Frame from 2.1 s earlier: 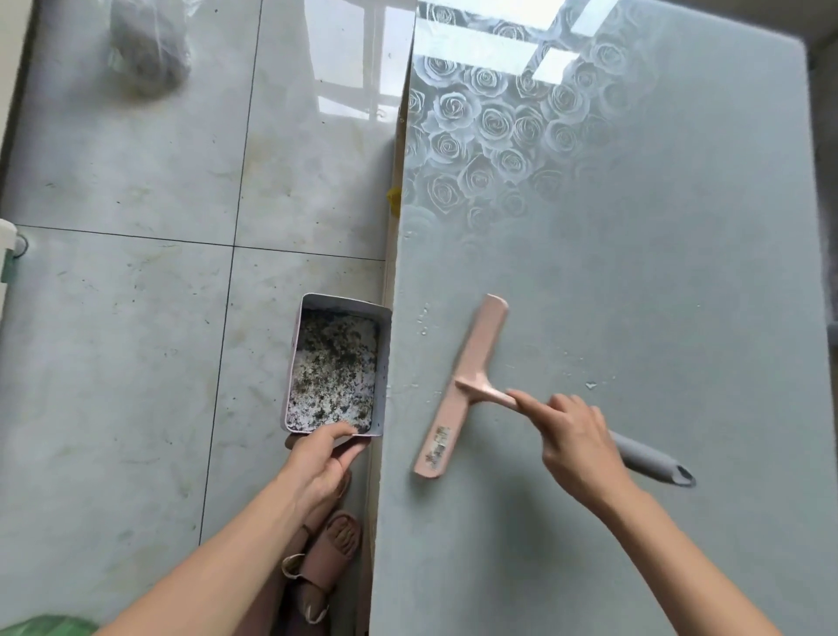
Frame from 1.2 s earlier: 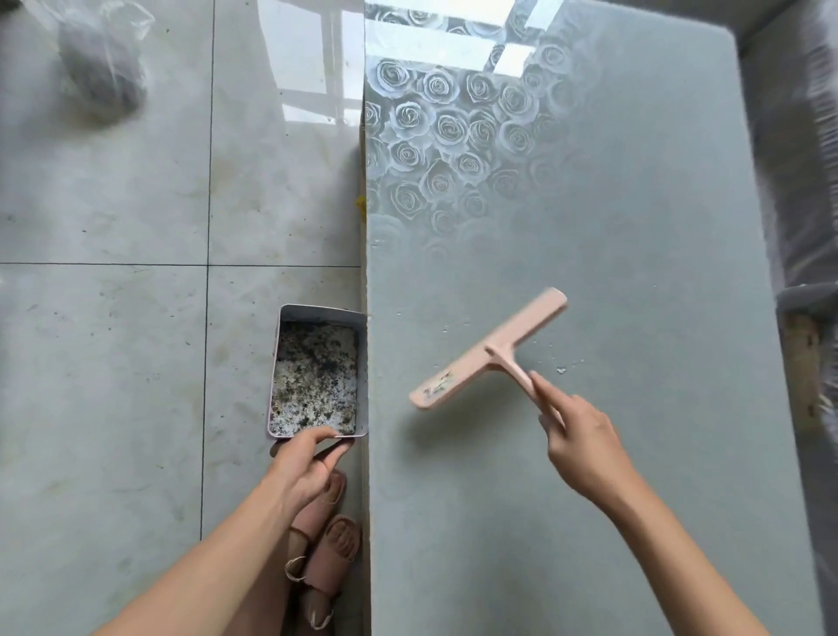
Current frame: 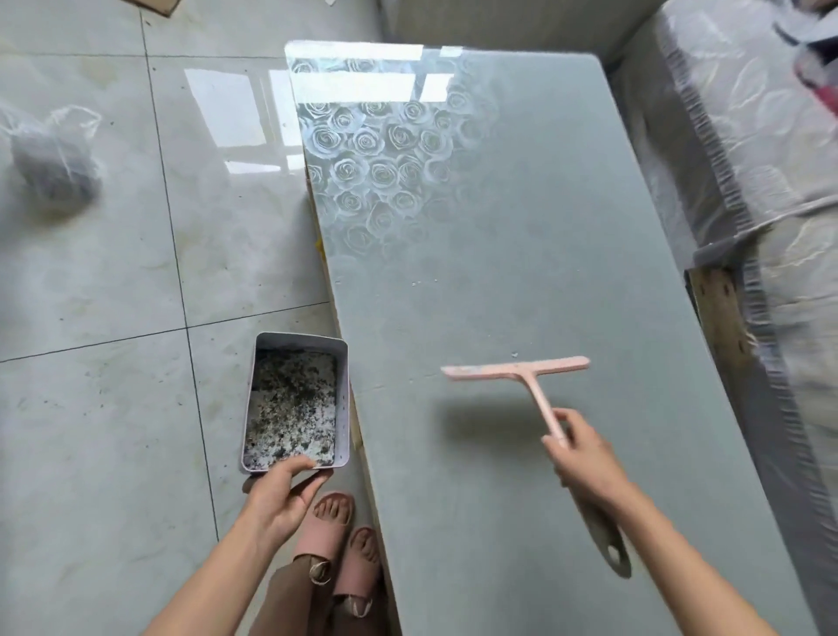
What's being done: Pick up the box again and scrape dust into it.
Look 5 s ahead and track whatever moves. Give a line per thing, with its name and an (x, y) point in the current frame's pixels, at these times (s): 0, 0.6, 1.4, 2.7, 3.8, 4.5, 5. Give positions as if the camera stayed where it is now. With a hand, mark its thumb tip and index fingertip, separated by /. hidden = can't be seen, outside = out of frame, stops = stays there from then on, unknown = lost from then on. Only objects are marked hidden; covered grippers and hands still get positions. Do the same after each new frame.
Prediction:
pink squeegee with gray handle: (543, 404) (535, 357) (458, 266) (416, 280) (420, 390) (367, 214) (345, 166)
lilac rectangular box with dirt inside: (296, 403) (299, 410) (298, 387) (262, 385) (229, 400) (210, 323) (206, 241)
left hand: (314, 466)/(310, 459) (318, 482)/(317, 471) (325, 453)/(323, 444) (290, 453)/(286, 445) (258, 468)/(259, 463) (227, 402)/(222, 393) (208, 309)/(205, 296)
right hand: (547, 439)/(544, 419) (522, 377)/(509, 364) (462, 293)/(457, 281) (433, 291)/(428, 302) (431, 410)/(431, 419) (376, 245)/(375, 225) (357, 189)/(359, 187)

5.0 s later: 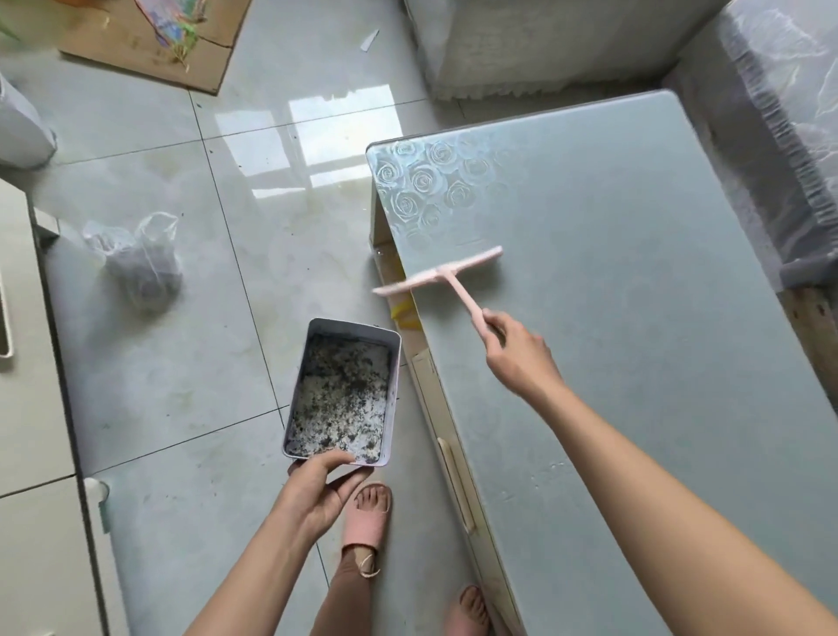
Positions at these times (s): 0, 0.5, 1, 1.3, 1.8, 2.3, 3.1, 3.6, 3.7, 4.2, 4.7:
pink squeegee with gray handle: (466, 299) (498, 279) (540, 392) (551, 345) (589, 465) (633, 403) (660, 516) (778, 598) (760, 606) (629, 536) (648, 505)
lilac rectangular box with dirt inside: (343, 392) (335, 359) (353, 369) (370, 370) (393, 384) (408, 423) (442, 496) (495, 549) (503, 554) (462, 530) (423, 520)
left hand: (357, 464)/(354, 453) (349, 426)/(344, 416) (363, 438)/(358, 428) (377, 441)/(374, 431) (394, 457)/(392, 448) (409, 498)/(410, 490) (454, 573)/(457, 564) (506, 612)/(514, 614) (513, 616)/(523, 623) (478, 591)/(483, 587) (446, 576)/(453, 573)
right hand: (485, 327)/(479, 316) (527, 305)/(514, 290) (567, 428)/(561, 424) (581, 371)/(567, 357) (615, 497)/(601, 488) (650, 432)/(632, 421) (659, 557)/(653, 522) outside outside (676, 563)/(660, 554) (705, 524)/(693, 519)

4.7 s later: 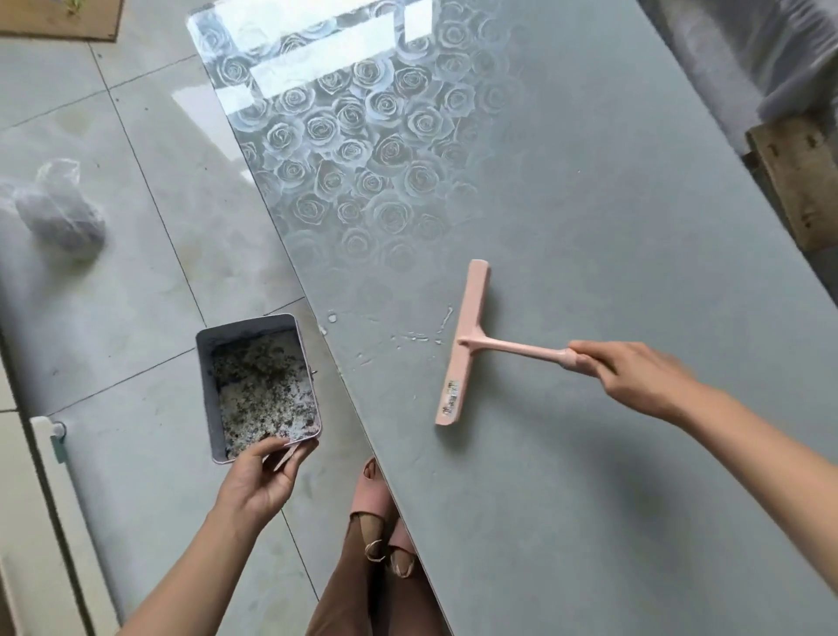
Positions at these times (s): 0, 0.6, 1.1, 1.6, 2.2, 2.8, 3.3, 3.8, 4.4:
pink squeegee with gray handle: (513, 348) (433, 335) (382, 336) (366, 337) (470, 328) (438, 319) (471, 303) (417, 294) (541, 351)
lilac rectangular box with dirt inside: (258, 387) (294, 375) (296, 375) (292, 374) (292, 373) (295, 377) (301, 380) (297, 382) (290, 379)
left hand: (292, 443)/(295, 437) (336, 423)/(331, 415) (338, 424)/(329, 416) (336, 421)/(327, 413) (336, 417)/(326, 411) (338, 418)/(327, 412) (338, 423)/(329, 414) (337, 425)/(327, 416) (331, 426)/(321, 418)
right hand: (572, 355)/(566, 356) (478, 310)/(491, 321) (413, 302)/(431, 309) (393, 308)/(419, 307) (513, 312)/(530, 319) (480, 300)/(503, 311) (511, 277)/(543, 287) (463, 294)/(472, 297) (612, 379)/(576, 349)

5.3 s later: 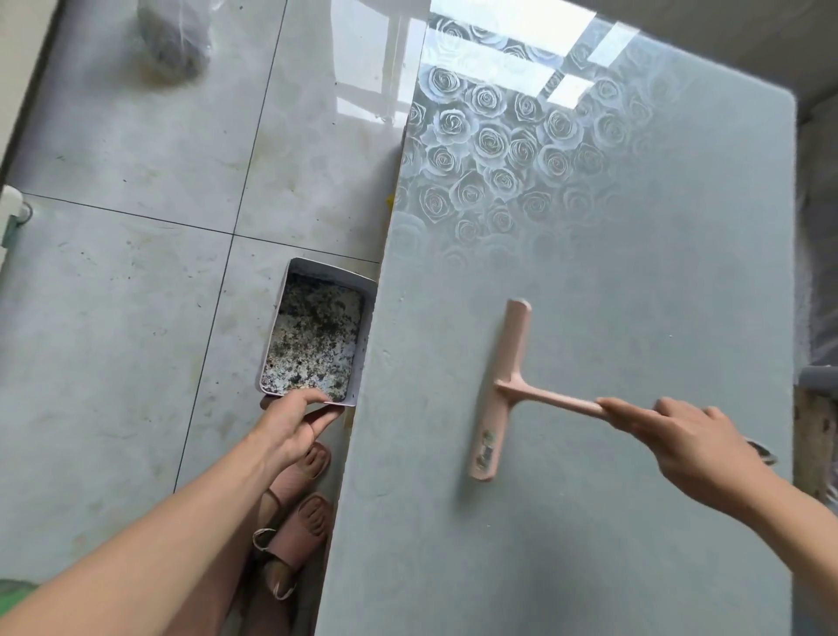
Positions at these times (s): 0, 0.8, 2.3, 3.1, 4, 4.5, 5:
pink squeegee with gray handle: (555, 400) (450, 377) (582, 429) (561, 388) (572, 307) (593, 427) (660, 501)
lilac rectangular box with dirt inside: (317, 332) (314, 323) (328, 332) (343, 324) (326, 311) (346, 331) (384, 412)
left hand: (329, 402)/(329, 391) (328, 397)/(330, 387) (333, 392)/(330, 381) (333, 382)/(333, 373) (304, 369)/(311, 364) (305, 393)/(321, 394) (317, 448)/(336, 440)
right hand: (636, 412)/(596, 387) (527, 384)/(485, 357) (633, 458)/(622, 449) (621, 388)/(611, 419) (584, 364)/(579, 367) (560, 463)/(575, 442) (651, 507)/(636, 501)

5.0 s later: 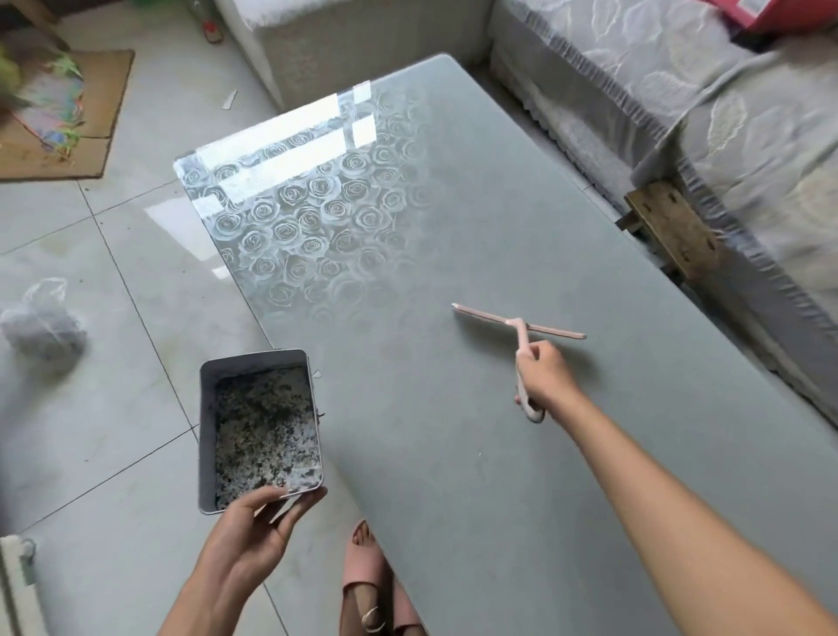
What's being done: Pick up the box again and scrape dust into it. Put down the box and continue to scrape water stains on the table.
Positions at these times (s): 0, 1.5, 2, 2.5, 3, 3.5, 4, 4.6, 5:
pink squeegee with gray handle: (524, 345) outside outside outside outside outside (149, 206) (194, 158) (207, 145)
lilac rectangular box with dirt inside: (261, 430) outside outside outside outside outside hidden hidden hidden
left hand: (290, 495)/(302, 481) outside outside outside outside outside (146, 227)/(164, 239) (206, 167)/(202, 168) (203, 152)/(203, 156)
right hand: (521, 353)/(515, 358) outside outside outside outside outside (168, 231)/(181, 222) (209, 182)/(222, 186) (226, 156)/(240, 175)

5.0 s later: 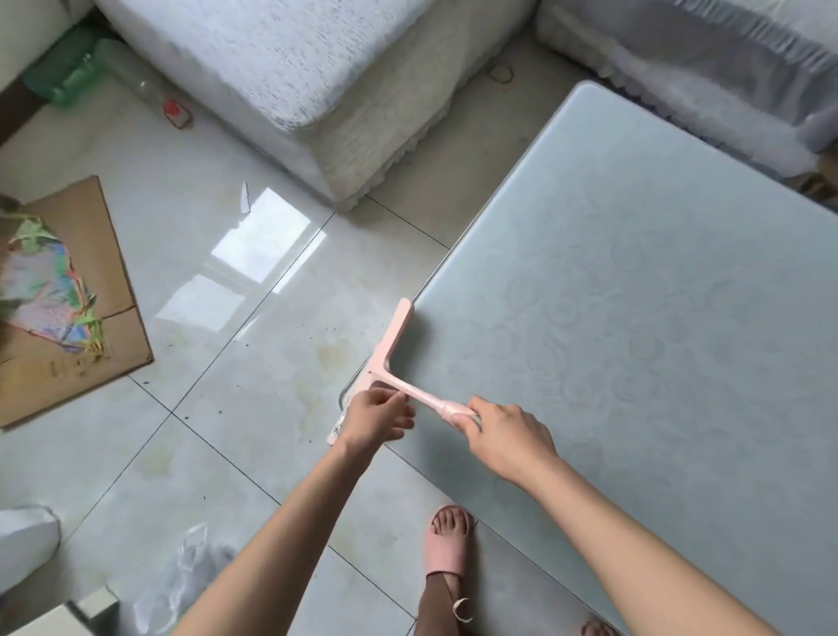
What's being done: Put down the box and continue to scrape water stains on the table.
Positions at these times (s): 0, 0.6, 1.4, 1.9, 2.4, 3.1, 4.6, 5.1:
pink squeegee with gray handle: (411, 391) (488, 429) (601, 455) (564, 450) (537, 439) (640, 516) outside (683, 413)
left hand: (401, 396)/(408, 404) (363, 391)/(359, 366) (382, 376)/(352, 358) (366, 383)/(374, 358) (433, 397)/(429, 362) (486, 456)/(482, 419) (554, 518)/(541, 470) (468, 390)/(458, 349)
right hand: (459, 408)/(474, 415) (513, 442)/(549, 472) (629, 475)/(669, 497) (599, 486)/(578, 442) (579, 474)/(549, 424) (691, 565)/(651, 505) outside (721, 463)/(695, 401)

